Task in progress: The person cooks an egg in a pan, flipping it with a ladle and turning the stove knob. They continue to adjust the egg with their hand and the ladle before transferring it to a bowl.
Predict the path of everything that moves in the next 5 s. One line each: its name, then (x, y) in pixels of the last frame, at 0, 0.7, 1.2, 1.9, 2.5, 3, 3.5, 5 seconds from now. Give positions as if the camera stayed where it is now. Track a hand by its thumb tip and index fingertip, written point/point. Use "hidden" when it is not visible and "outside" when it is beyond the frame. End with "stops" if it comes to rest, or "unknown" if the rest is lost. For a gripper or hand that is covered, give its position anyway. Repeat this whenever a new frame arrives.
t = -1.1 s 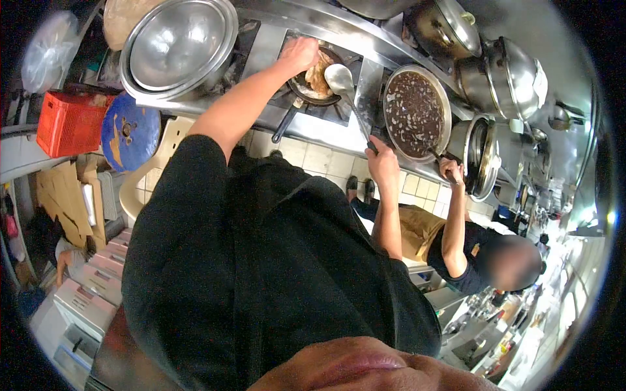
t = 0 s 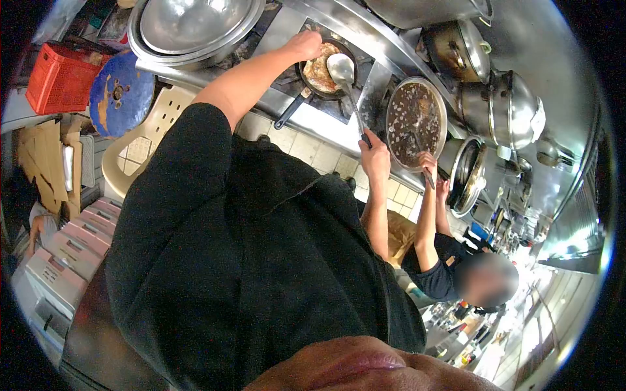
long metal ladle: (352, 100) (347, 101) (362, 112) (356, 108) (360, 119) (361, 102) (356, 102) (352, 99)
fried egg: (320, 70) (319, 71) (333, 72) (329, 68) (331, 72) (328, 66) (325, 65) (330, 72)
left hand: (318, 49)/(313, 47) (312, 53)/(310, 52) (339, 45)/(339, 45) (363, 54)/(361, 50) (370, 84)/(369, 82) (322, 53)/(320, 53) (311, 56)/(313, 56) (199, 151)/(196, 148)
right hand: (363, 143)/(368, 131) (358, 141)/(362, 129) (367, 153)/(373, 142) (363, 145)/(366, 135) (369, 149)/(372, 137) (371, 146)/(376, 133) (364, 143)/(370, 131) (353, 139)/(358, 127)

